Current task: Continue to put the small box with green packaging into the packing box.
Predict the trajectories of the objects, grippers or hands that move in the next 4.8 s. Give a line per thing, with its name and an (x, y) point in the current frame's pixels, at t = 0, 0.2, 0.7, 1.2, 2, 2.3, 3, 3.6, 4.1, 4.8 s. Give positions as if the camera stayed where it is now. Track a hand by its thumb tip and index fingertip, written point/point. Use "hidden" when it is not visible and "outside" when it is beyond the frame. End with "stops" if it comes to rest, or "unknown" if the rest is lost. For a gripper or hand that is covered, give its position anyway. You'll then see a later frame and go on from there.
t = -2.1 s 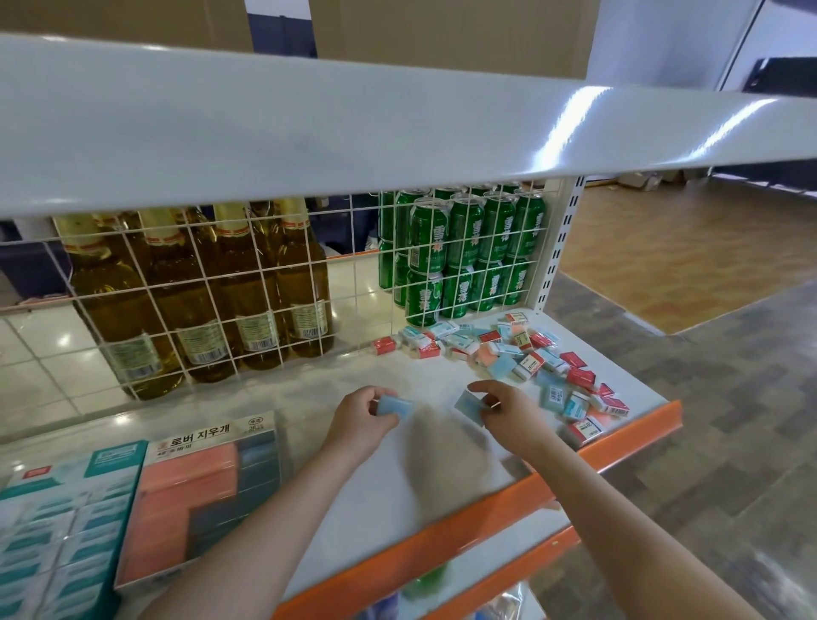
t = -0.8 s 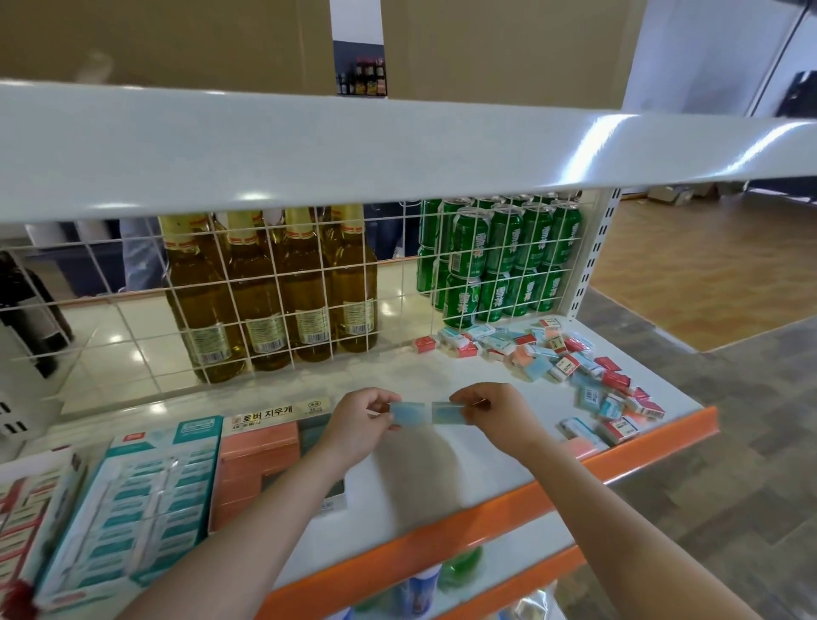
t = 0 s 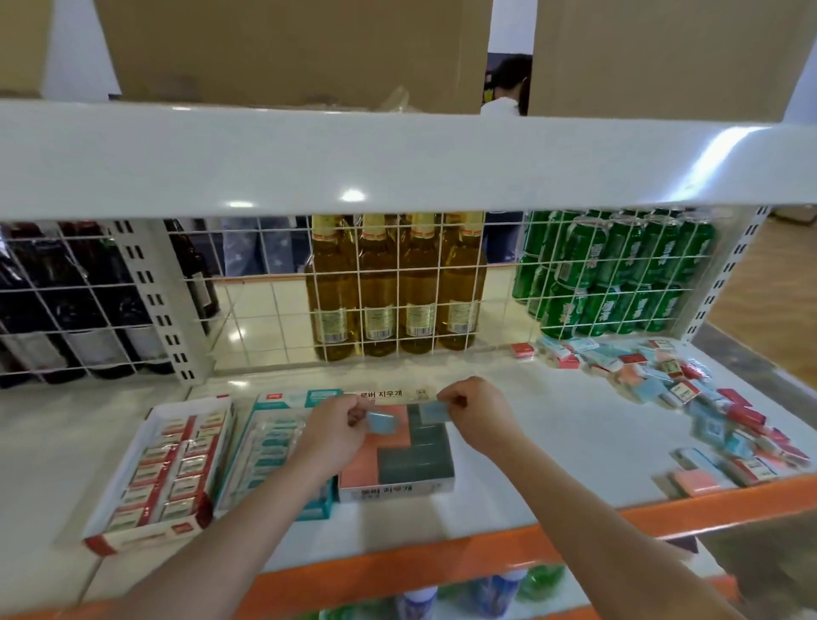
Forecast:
small blue eraser box: (380, 423) (376, 429) (376, 425) (417, 428) (426, 432) (429, 432) hidden hidden hidden hidden
left hand: (368, 412)/(376, 397) (359, 417)/(366, 399) (359, 416)/(366, 399) (404, 419)/(408, 405) (418, 432)/(419, 405) (428, 431)/(430, 398) (481, 398)/(478, 377) (555, 398)/(550, 378) (587, 379)/(581, 356) (615, 371)/(614, 354)
right hand: (452, 394)/(439, 390) (444, 392)/(433, 387) (431, 403)/(425, 398) (444, 396)/(441, 386) (441, 414)/(434, 404) (466, 415)/(456, 407) (555, 412)/(537, 407) (649, 389)/(630, 372) (652, 374)/(652, 378) (655, 379)/(658, 383)

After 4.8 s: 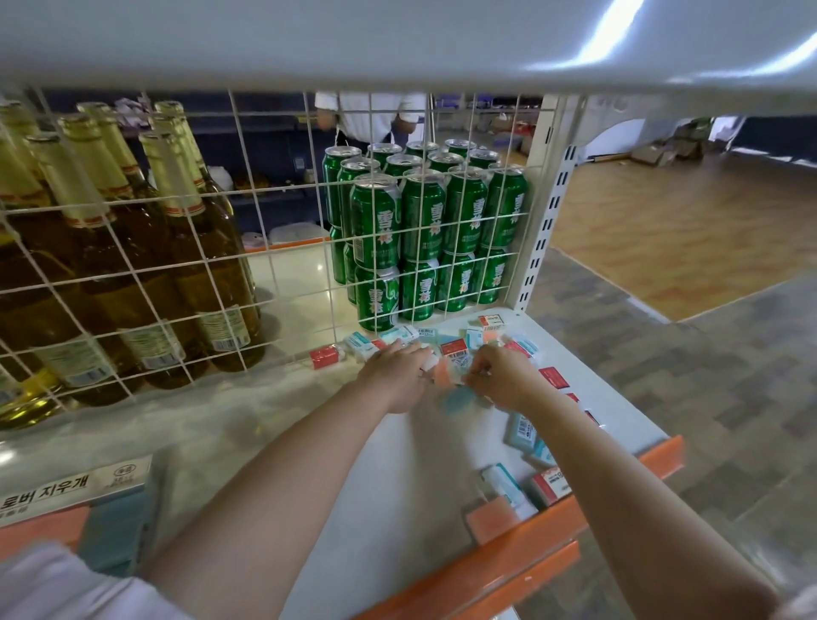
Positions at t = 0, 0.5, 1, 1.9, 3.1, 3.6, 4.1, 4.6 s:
small green and white eraser box: hidden (408, 381) (393, 411) (341, 463) (335, 485) (301, 512) (299, 454) (239, 474)
small green and white eraser box: (462, 373) (469, 385) (459, 392) (409, 449) (408, 461) (406, 469) (380, 447) (326, 461)
left hand: (426, 370)/(432, 344) (418, 386)/(403, 363) (390, 419)/(386, 403) (348, 460)/(342, 456) (332, 483)/(342, 440) (320, 495)/(317, 464) (269, 440)/(271, 429) (208, 483)/(200, 474)
right hand: (469, 374)/(473, 377) (475, 381)/(472, 380) (465, 381)/(460, 378) (419, 449)/(413, 442) (423, 466)/(430, 454) (433, 476)/(419, 454) (410, 441)/(392, 427) (361, 455)/(338, 439)

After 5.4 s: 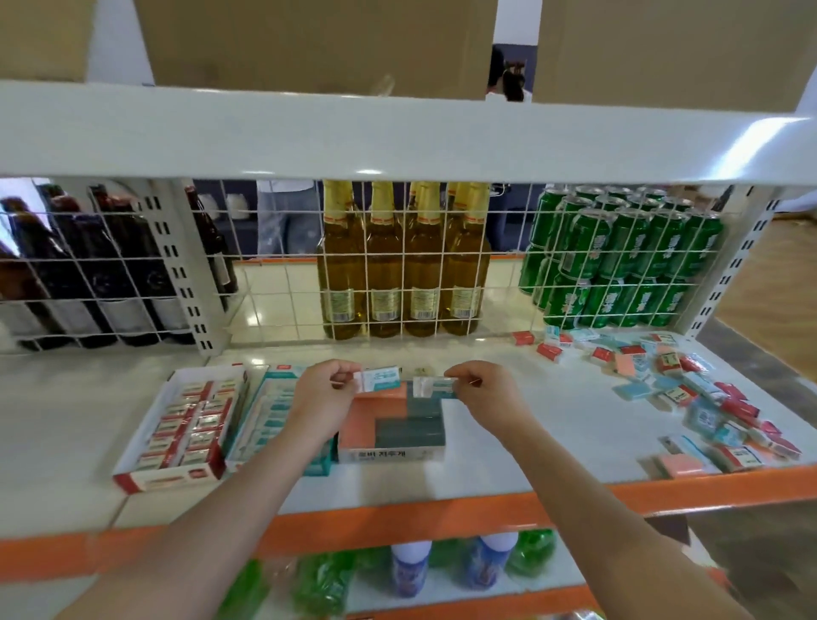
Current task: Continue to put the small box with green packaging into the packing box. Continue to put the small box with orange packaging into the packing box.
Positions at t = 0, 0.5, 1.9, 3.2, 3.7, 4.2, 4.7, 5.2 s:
small green and white eraser box: (378, 380) (275, 397) (292, 391) hidden hidden hidden hidden hidden
small green and white eraser box: (434, 387) (334, 391) (322, 391) hidden hidden hidden hidden hidden
small orange eraser box: (624, 366) (624, 366) (624, 366) (624, 366) (622, 362) (648, 376) (708, 411) (741, 447)
left hand: (354, 371)/(359, 359) (260, 384)/(267, 375) (296, 393)/(296, 402) (536, 380)/(534, 372) (535, 381)/(532, 372) (577, 397)/(574, 391) (672, 459)/(656, 456) (680, 467)/(677, 462)
right hand: (461, 376)/(447, 369) (355, 379)/(349, 371) (329, 387)/(329, 382) (625, 369)/(634, 354) (629, 365)/(636, 358) (667, 380)/(662, 388) (727, 415)/(727, 421) (764, 454)/(763, 466)

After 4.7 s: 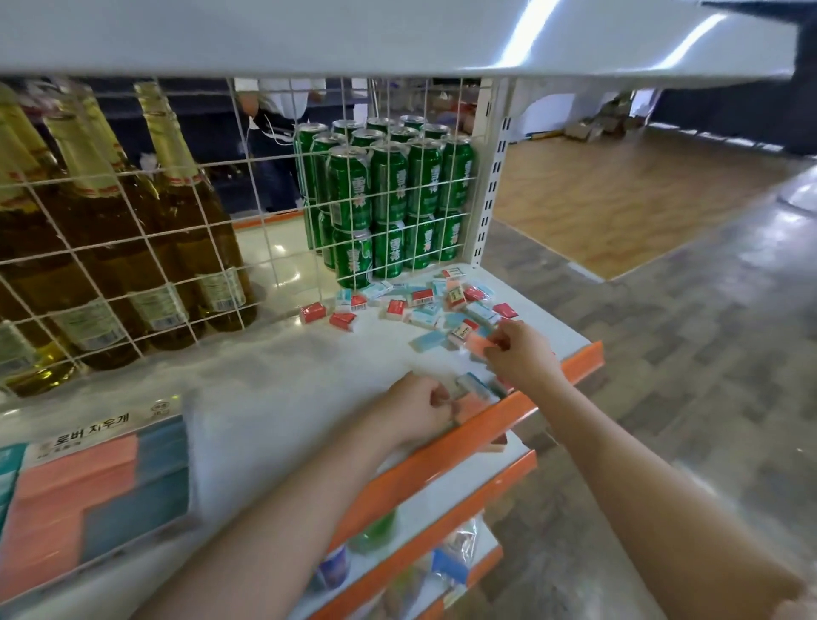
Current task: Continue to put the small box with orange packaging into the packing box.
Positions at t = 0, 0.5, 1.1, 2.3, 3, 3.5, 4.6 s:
small orange eraser box: (479, 345) (505, 374) (502, 378) (433, 378) (366, 373) (221, 414) (108, 483)
small orange eraser box: (468, 408) (473, 400) (443, 384) (384, 386) (305, 383) (139, 436) (56, 494)
left hand: (457, 403)/(447, 402) (465, 409)/(459, 408) (433, 384)/(431, 396) (371, 389)/(381, 377) (289, 388)/(298, 369) (108, 436)/(127, 410) (24, 495)/(37, 480)
right hand: (493, 344)/(492, 352) (521, 375)/(520, 388) (521, 378)/(507, 360) (455, 371)/(437, 362) (391, 360)/(368, 357) (247, 395)/(222, 393) (129, 475)/(119, 462)

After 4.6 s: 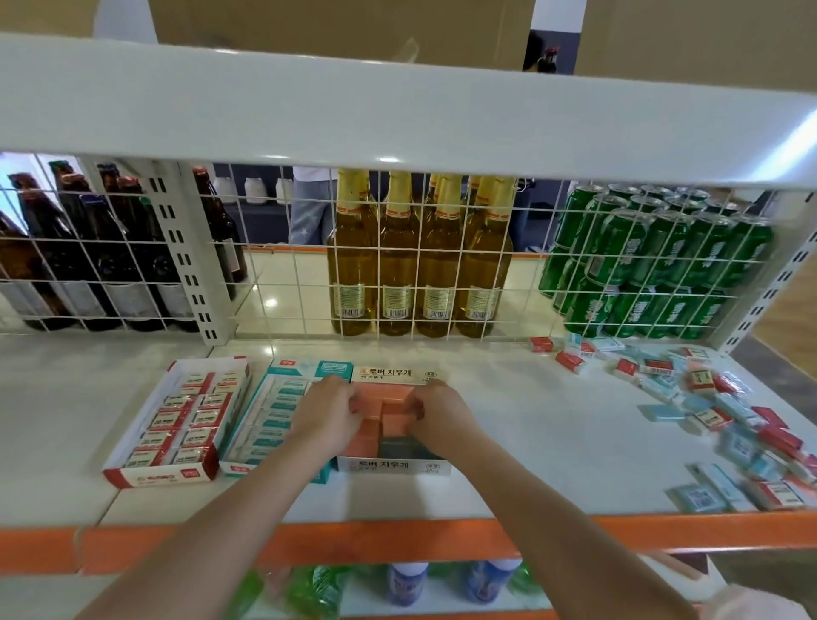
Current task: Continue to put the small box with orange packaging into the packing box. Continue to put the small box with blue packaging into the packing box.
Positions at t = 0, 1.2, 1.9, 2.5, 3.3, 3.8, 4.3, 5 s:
small blue eraser box: (698, 499) (698, 499) (698, 499) (698, 499) (705, 494) (604, 426) (571, 415) (549, 418)
small blue eraser box: (663, 413) (663, 413) (663, 413) (663, 413) (663, 413) (663, 413) (656, 414) (654, 432)
left hand: (359, 397)/(362, 391) (375, 404)/(381, 384) (513, 402)/(517, 388) (638, 446)/(635, 435) (697, 504)/(690, 482) (588, 426)/(596, 417) (562, 409)/(569, 408) (540, 430)/(544, 409)
right hand: (413, 414)/(405, 402) (408, 402)/(405, 393) (610, 423)/(593, 413) (746, 463)/(720, 450) (765, 479)/(737, 456) (698, 434)/(686, 405) (661, 418)/(648, 411) (650, 441)/(655, 423)

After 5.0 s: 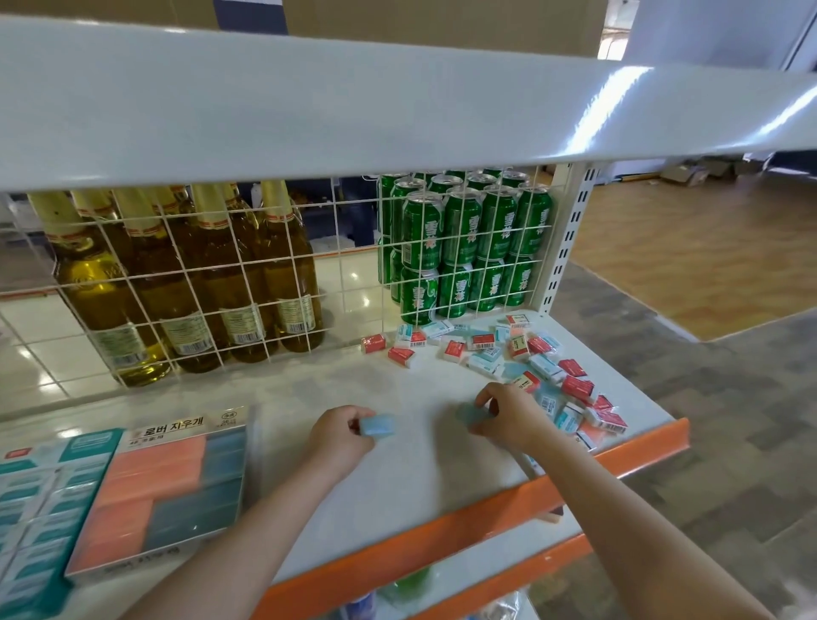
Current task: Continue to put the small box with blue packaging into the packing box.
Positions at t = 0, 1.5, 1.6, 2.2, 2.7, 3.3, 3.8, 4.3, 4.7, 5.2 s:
small blue eraser box: (375, 426) (367, 419) (367, 419) (321, 434) (198, 442) (146, 475) (197, 469) (222, 461) (221, 463) hidden
small blue eraser box: (474, 413) (427, 413) (416, 416) (370, 425) (265, 428) (224, 441) (221, 440) (225, 440) (225, 440) hidden
left hand: (366, 442)/(372, 417) (360, 417)/(363, 402) (352, 422)/(356, 404) (301, 438)/(310, 422) (181, 444)/(185, 423) (122, 472)/(132, 454) (175, 468)/(185, 444) (207, 445)/(214, 432) (224, 460)/(224, 418) (239, 425)/(246, 398)
right hand: (470, 424)/(475, 402) (444, 427)/(435, 411) (436, 428)/(428, 414) (396, 425)/(379, 415) (289, 414)/(277, 406) (247, 423)/(241, 417) (233, 431)/(240, 416) (281, 411)/(277, 398) (304, 417)/(296, 405) (356, 405)/(344, 397)

